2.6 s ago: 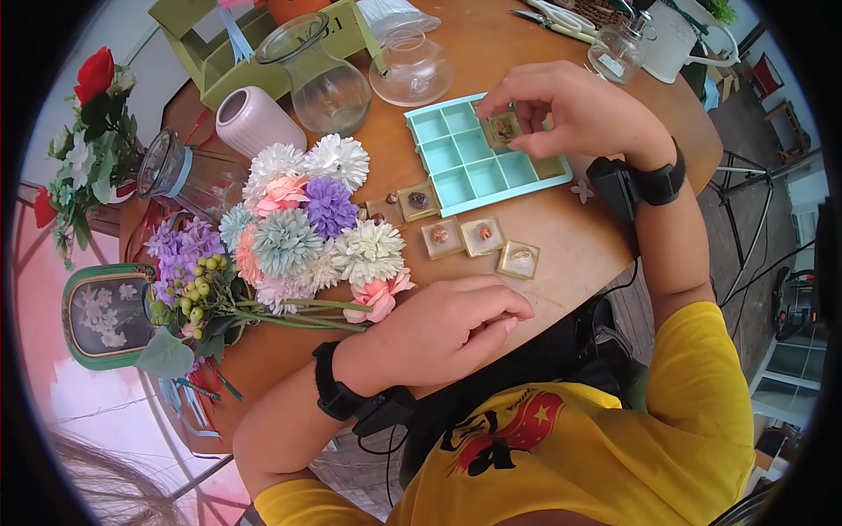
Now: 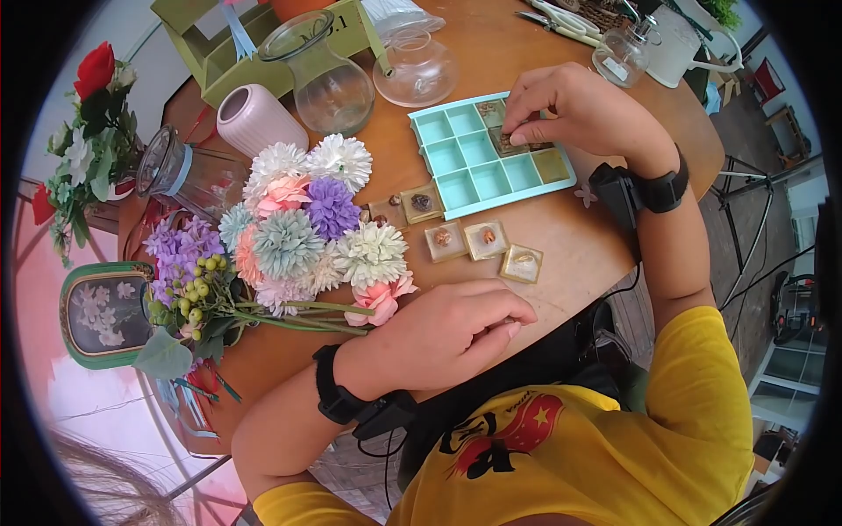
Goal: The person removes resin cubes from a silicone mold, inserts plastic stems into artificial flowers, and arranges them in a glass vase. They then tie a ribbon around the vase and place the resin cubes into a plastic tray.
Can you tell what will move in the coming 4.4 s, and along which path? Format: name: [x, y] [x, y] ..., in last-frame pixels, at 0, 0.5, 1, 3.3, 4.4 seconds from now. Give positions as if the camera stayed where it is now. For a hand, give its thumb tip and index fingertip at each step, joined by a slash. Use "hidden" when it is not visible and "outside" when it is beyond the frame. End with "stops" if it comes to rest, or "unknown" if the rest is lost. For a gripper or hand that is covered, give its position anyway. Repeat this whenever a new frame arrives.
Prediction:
resin cube with orange and white shell: [485, 239] [485, 239] [485, 239] [523, 168] [522, 173]
right hand: [518, 140]/[513, 129] [518, 140]/[512, 130] [515, 142]/[512, 129] [546, 188]/[534, 147] [531, 175]/[528, 163]

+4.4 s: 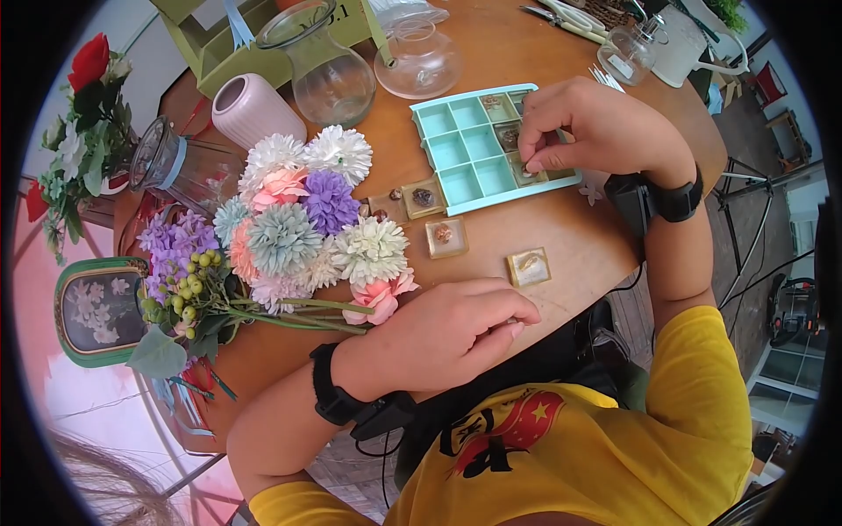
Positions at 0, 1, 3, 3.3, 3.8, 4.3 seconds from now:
yellowish resin cube with pale shell: [529, 268] [529, 268] [470, 108] stops
right hand: [537, 171]/[534, 159] [546, 175]/[537, 158] [486, 126]/[483, 91] [486, 127]/[481, 90] [492, 126]/[468, 93] [491, 124]/[467, 89]

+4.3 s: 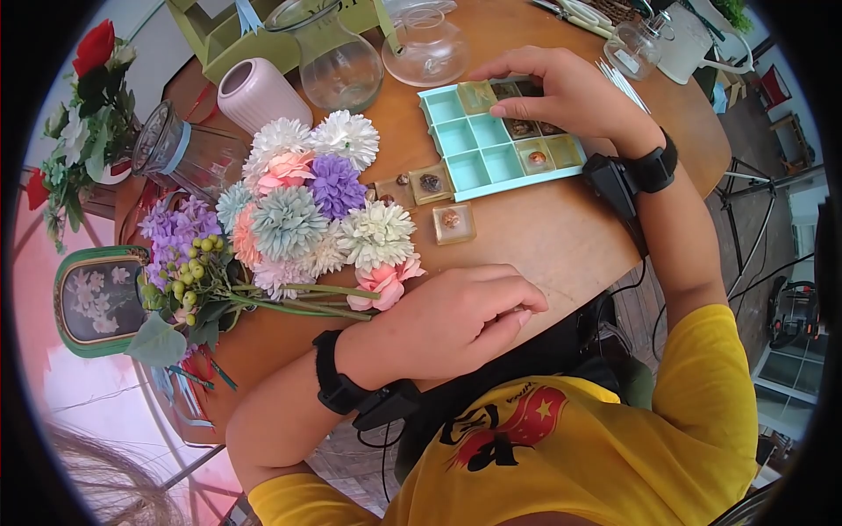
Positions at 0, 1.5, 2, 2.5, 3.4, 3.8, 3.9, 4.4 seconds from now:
yellowish resin cube with pale shell: [476, 97] [457, 128] [455, 136] stops
right hand: [499, 111]/[476, 77] [488, 134]/[465, 101] [486, 146]/[455, 122] [487, 145]/[462, 123] [498, 156]/[476, 145] [499, 158]/[477, 146] [499, 159]/[476, 144] [487, 166]/[474, 146]

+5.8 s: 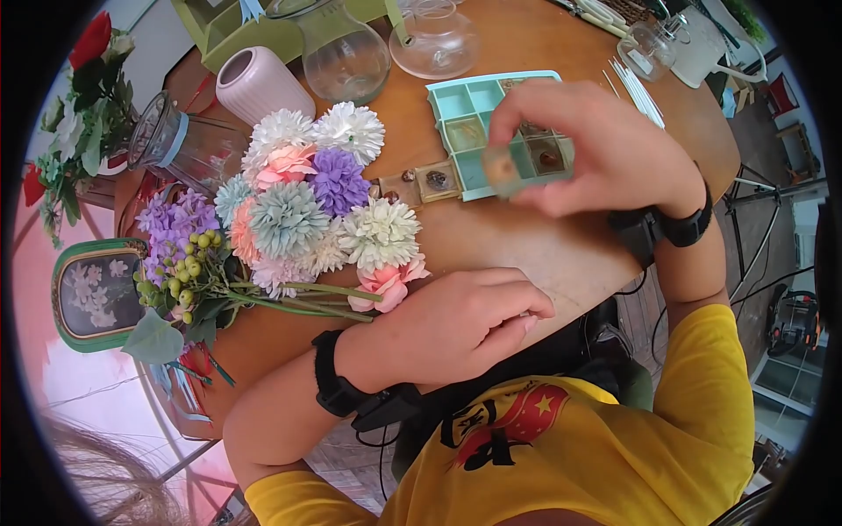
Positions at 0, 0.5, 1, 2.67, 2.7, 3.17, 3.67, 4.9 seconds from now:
resin cube with orange shell: [501, 168] [516, 157] stops
right hand: [533, 188]/[510, 137] [540, 176]/[521, 133] [539, 180]/[520, 135] [517, 172]/[507, 136] [518, 172]/[508, 137] [517, 173]/[510, 143] [512, 154]/[506, 137] [513, 161]/[515, 136]

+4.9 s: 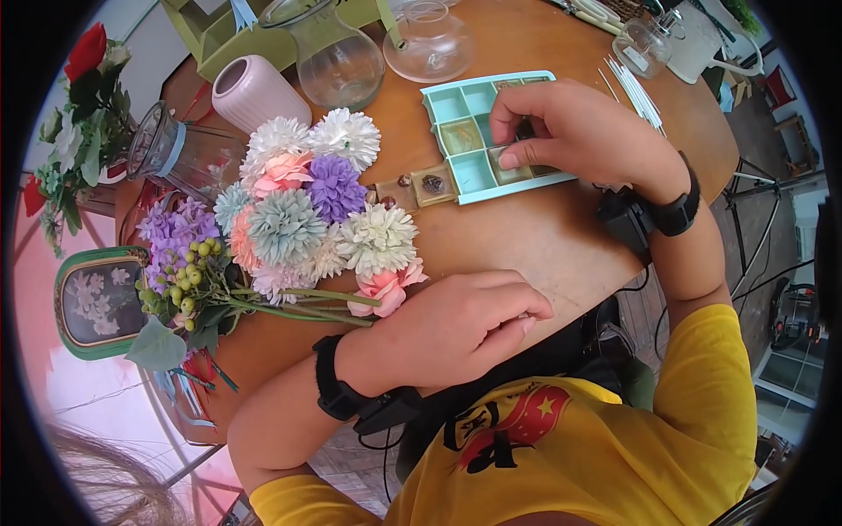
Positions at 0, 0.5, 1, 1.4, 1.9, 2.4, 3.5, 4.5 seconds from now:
right hand: [509, 163]/[510, 138] [509, 164]/[510, 138] [509, 166]/[511, 139] [507, 166]/[513, 143] [513, 147]/[513, 132] [544, 174]/[520, 138] [424, 217]/[383, 190] [421, 206]/[369, 177]

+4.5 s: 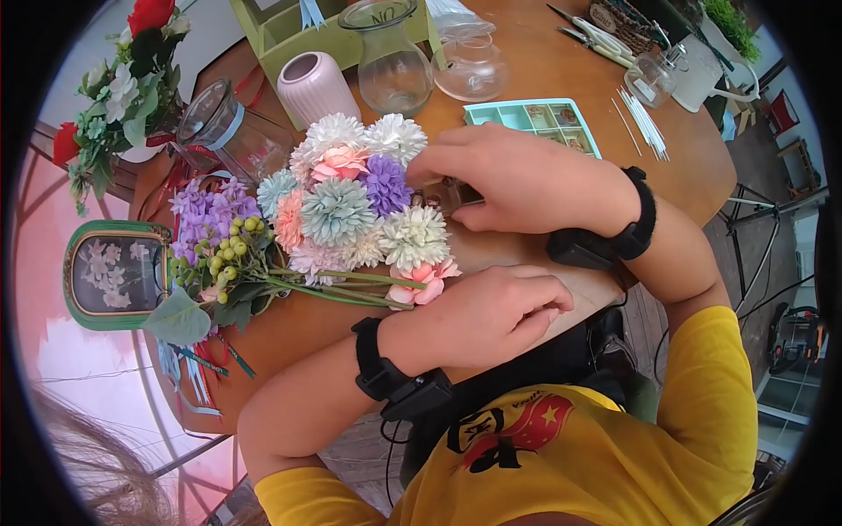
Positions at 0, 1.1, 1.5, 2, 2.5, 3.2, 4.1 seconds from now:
resin cube with reddish brown shell: [439, 196] [526, 143] stops
right hand: [465, 204]/[423, 174] [546, 160]/[516, 128] [535, 157]/[520, 130] [534, 156]/[516, 131] [530, 157]/[513, 132] [527, 143]/[519, 120] [526, 147]/[527, 127]

